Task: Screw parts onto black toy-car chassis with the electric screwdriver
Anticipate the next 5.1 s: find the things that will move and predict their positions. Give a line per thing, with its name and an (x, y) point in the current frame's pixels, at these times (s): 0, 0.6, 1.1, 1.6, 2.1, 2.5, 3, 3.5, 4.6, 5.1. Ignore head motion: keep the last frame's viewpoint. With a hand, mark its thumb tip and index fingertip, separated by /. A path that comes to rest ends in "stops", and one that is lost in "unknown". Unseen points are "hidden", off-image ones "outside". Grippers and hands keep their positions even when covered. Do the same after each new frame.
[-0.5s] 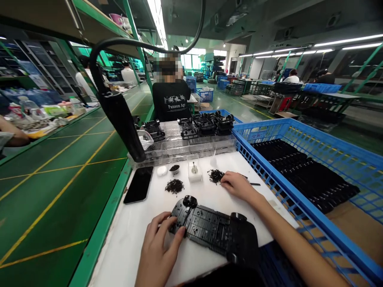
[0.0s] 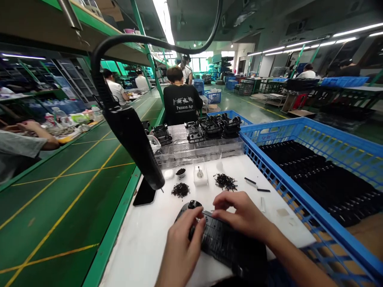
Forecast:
black toy-car chassis: (223, 239) (212, 225) (212, 225) (215, 239) (214, 238) (213, 238) (207, 239) (206, 233) (221, 233) (212, 234)
black electric screwdriver: (135, 147) (135, 147) (135, 147) (135, 147) (135, 147) (135, 147) (135, 147) (135, 147) (135, 147) (152, 139)
left hand: (201, 220)/(204, 212) (205, 251)/(211, 247) (202, 262)/(209, 258) (191, 247)/(182, 246) (191, 238)/(185, 240) (191, 238)/(185, 242) (190, 239)/(184, 239) (189, 241)/(184, 240) (182, 221)/(184, 210) (183, 200)/(186, 200)
right hand: (214, 213)/(217, 209) (217, 257)/(212, 228) (212, 263)/(204, 263) (202, 223)/(205, 227) (201, 220)/(204, 225) (200, 220)/(203, 225) (203, 223)/(205, 228) (200, 236)/(206, 243) (217, 196)/(209, 179) (159, 170)/(157, 141)

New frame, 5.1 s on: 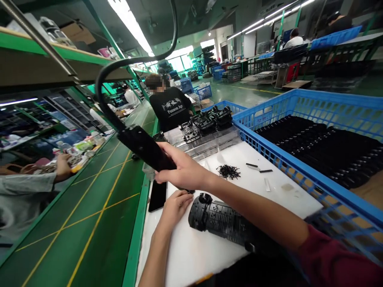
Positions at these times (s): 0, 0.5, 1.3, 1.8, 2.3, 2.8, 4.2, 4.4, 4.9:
black toy-car chassis: (224, 223) (224, 223) (224, 219) (218, 214) (212, 213) (226, 217) (220, 236) (221, 239) (220, 241)
black electric screwdriver: (147, 150) (172, 165) (172, 162) (173, 162) (168, 162) (141, 141) stops
small silvery strip: (267, 185) (267, 185) (267, 185) (267, 185) (267, 185) hidden (215, 202) hidden hidden
left hand: (191, 198)/(194, 198) (186, 194)/(189, 183) (191, 201)/(194, 198) (190, 200)/(194, 197) (180, 196)/(183, 195) (199, 214)/(192, 209) (221, 228)/(210, 200) (222, 230)/(211, 201) (223, 230)/(213, 196)
right hand: (155, 177)/(148, 151) (179, 186)/(176, 171) (173, 188)/(171, 170) (173, 187)/(171, 170) (168, 187)/(165, 168) (247, 173)/(241, 171) (222, 201)/(218, 203) (223, 203)/(219, 207) (221, 192)/(218, 189)

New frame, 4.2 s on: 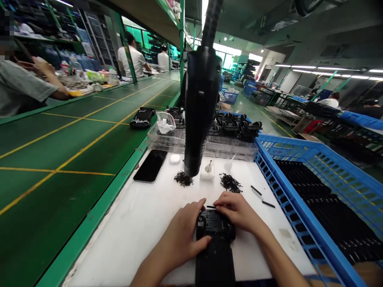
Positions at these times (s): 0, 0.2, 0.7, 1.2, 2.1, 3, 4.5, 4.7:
black toy-car chassis: (215, 251) (214, 255) (212, 257) (207, 255) (207, 233) (211, 221) (209, 234) (209, 238)
small white glue bottle: (228, 165) (228, 165) (228, 165) (231, 165) (246, 174) (243, 182) stops
small silvery strip: (211, 207) hidden hidden hidden (209, 196) (207, 193) hidden hidden
left hand: (204, 237)/(207, 202) (206, 240)/(207, 203) (207, 241)/(211, 200) (203, 231)/(203, 196) (204, 197)/(203, 205) (205, 196)/(213, 202) (209, 208)/(209, 206) (211, 233)/(214, 198)
right hand: (219, 210)/(213, 210) (218, 213)/(213, 215) (223, 200)/(218, 195) (224, 166)/(230, 168) (241, 176)/(246, 171) (239, 183)/(241, 179) (239, 183)/(241, 180) (240, 186)/(241, 181)

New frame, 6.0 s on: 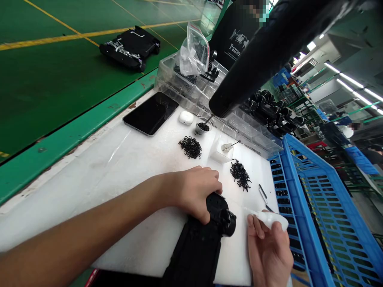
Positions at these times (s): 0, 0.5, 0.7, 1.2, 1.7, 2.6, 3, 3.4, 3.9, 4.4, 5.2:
black toy-car chassis: (200, 247) (200, 245) (201, 244) (200, 244) (200, 244) (199, 242) (198, 241) (197, 235) (196, 235) (198, 228) (199, 228)
small white glue bottle: (274, 221) (257, 211) (256, 210) (256, 209) (259, 211) (265, 219) (282, 182) (277, 178) (270, 172) (262, 165) (262, 165)
thin metal applicator stick: (232, 145) (232, 145) (232, 145) (232, 145) (232, 145) (232, 145) (232, 145) (232, 145) (230, 146) (266, 183) (232, 187)
left hand: (207, 222)/(218, 197) (208, 221)/(216, 201) (208, 221)/(216, 200) (208, 221)/(215, 202) (208, 221)/(215, 201) (207, 219)/(215, 200) (205, 219)/(217, 198) (203, 213)/(213, 189) (204, 214)/(213, 189) (201, 210)/(210, 189) (202, 211)/(212, 188)
right hand: (274, 220)/(268, 225) (255, 210)/(255, 216) (254, 209)/(254, 215) (254, 209)/(254, 214) (258, 210)/(257, 213) (264, 220)/(263, 217) (281, 184)/(290, 183) (266, 170)/(281, 168) (231, 146)/(233, 141) (285, 186)/(281, 186) (255, 191)/(251, 191)

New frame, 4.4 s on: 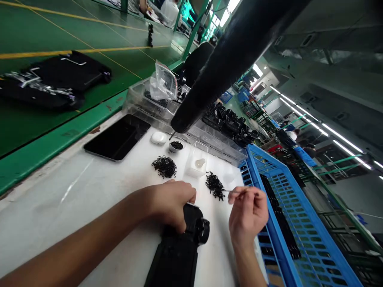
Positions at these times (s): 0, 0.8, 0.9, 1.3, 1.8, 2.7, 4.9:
black toy-car chassis: (178, 254) (178, 253) (178, 253) (178, 249) (176, 257) (176, 257) outside
thin metal applicator stick: (235, 192) (209, 202) (217, 193) (203, 160) (213, 212) (233, 182) (205, 160)
left hand: (179, 232)/(188, 207) (181, 233)/(190, 206) (180, 233)/(189, 206) (179, 236)/(189, 207) (181, 236)/(190, 206) (181, 235)/(188, 207) (207, 205)/(193, 210)
right hand: (247, 192)/(244, 192) (227, 201)/(223, 202) (236, 193)/(233, 193) (206, 156)/(208, 166) (224, 214)/(220, 214) (237, 184)/(234, 186) unknown

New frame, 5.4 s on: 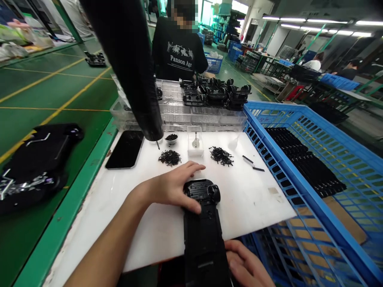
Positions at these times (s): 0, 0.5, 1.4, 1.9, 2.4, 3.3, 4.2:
black toy-car chassis: (203, 233) (198, 244) (185, 233) (182, 226) (183, 225) (190, 236) (204, 231)
black electric screwdriver: (129, 60) (129, 60) (215, 189) (204, 186) (197, 187) (241, 138) (163, 103)
left hand: (201, 211)/(206, 169) (189, 220)/(202, 170) (189, 213)/(201, 170) (188, 212)/(201, 171) (190, 213)/(203, 173) (188, 212)/(199, 182) (159, 163)/(152, 164)

